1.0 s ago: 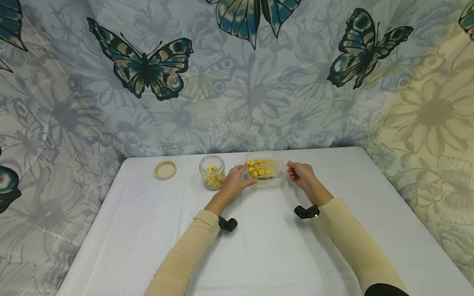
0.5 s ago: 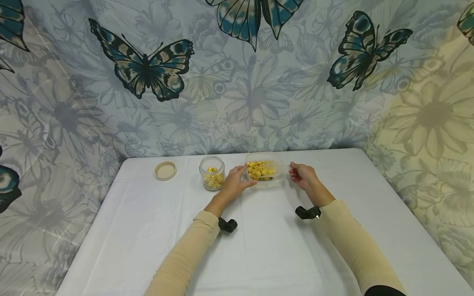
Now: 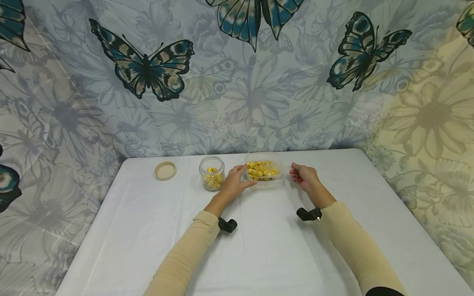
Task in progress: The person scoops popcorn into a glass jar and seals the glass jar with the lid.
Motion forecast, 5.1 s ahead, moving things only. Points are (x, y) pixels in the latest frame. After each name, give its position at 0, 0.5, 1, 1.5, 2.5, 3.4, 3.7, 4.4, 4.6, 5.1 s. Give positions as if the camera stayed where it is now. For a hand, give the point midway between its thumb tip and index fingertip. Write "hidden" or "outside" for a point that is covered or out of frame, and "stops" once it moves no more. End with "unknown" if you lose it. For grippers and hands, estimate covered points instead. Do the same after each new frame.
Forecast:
clear plastic scoop: (271, 171) (271, 171) (271, 171) (271, 171) (272, 170) (271, 168) (271, 167) (269, 162) (268, 160) (266, 156)
left hand: (258, 172) (258, 172) (258, 172) (258, 173) (258, 173) (258, 173) (258, 173) (259, 168) (259, 165) (255, 161)
right hand: (299, 165) (299, 165) (299, 164) (299, 164) (300, 163) (299, 161) (300, 158) (298, 153) (298, 151) (295, 146)

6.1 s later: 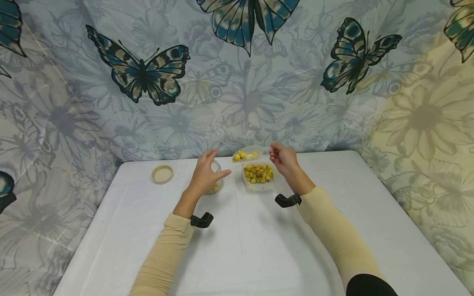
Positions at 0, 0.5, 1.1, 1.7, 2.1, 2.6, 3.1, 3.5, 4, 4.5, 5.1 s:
clear plastic scoop: (250, 153) (241, 154) (236, 155) (233, 157) (230, 155) (226, 151) stops
left hand: (230, 160) (219, 160) (212, 167) (213, 170) stops
right hand: (278, 143) (268, 143) (262, 144) (258, 145) (252, 141) (244, 131) (247, 133) stops

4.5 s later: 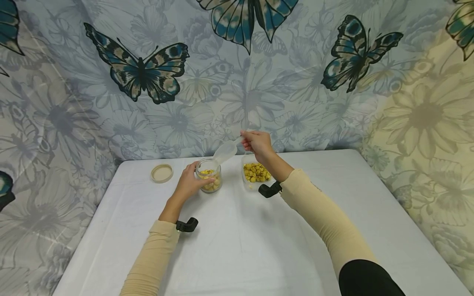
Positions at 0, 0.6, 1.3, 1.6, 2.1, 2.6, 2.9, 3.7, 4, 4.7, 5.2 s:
clear plastic scoop: (227, 150) (227, 150) (231, 148) (234, 147) (242, 144) (256, 141) (262, 142) (270, 149) (272, 153) (272, 162) (268, 166)
right hand: (246, 133) (248, 133) (253, 130) (258, 128) (268, 125) (283, 124) (288, 125) (293, 131) (292, 134) (281, 142) (285, 149)

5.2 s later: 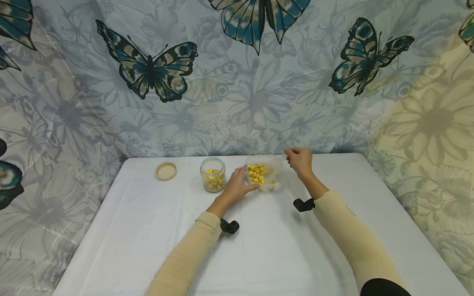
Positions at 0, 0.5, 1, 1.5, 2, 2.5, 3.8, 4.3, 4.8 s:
right hand: (291, 151) (287, 158) (288, 163) (291, 161) (289, 157) (290, 161) (295, 161) stops

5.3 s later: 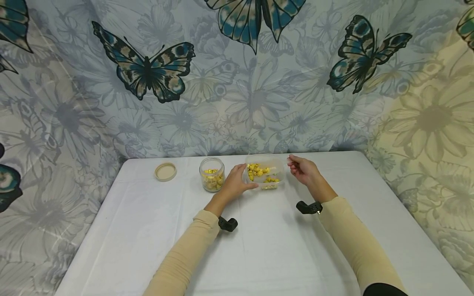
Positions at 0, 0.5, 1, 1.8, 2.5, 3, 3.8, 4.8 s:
clear plastic scoop: (269, 167) (267, 165) (266, 163) (263, 157) (255, 152) (245, 151) (238, 154) (232, 150)
left hand: (258, 173) (257, 170) (256, 167) (252, 160) (237, 158) (226, 159) (217, 168) (217, 169)
right hand: (296, 157) (296, 154) (295, 151) (292, 146) (284, 142) (273, 140) (264, 142) (254, 133)

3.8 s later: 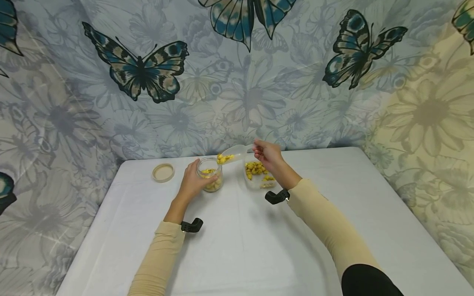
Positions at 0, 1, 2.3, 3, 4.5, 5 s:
clear plastic scoop: (235, 153) (228, 149) (229, 148) (232, 148) (246, 140) (254, 140)
left hand: (214, 168) (214, 169) (213, 169) (213, 168) (231, 152) (242, 155)
right hand: (261, 140) (250, 131) (254, 134) (258, 133) (272, 124) (280, 123)

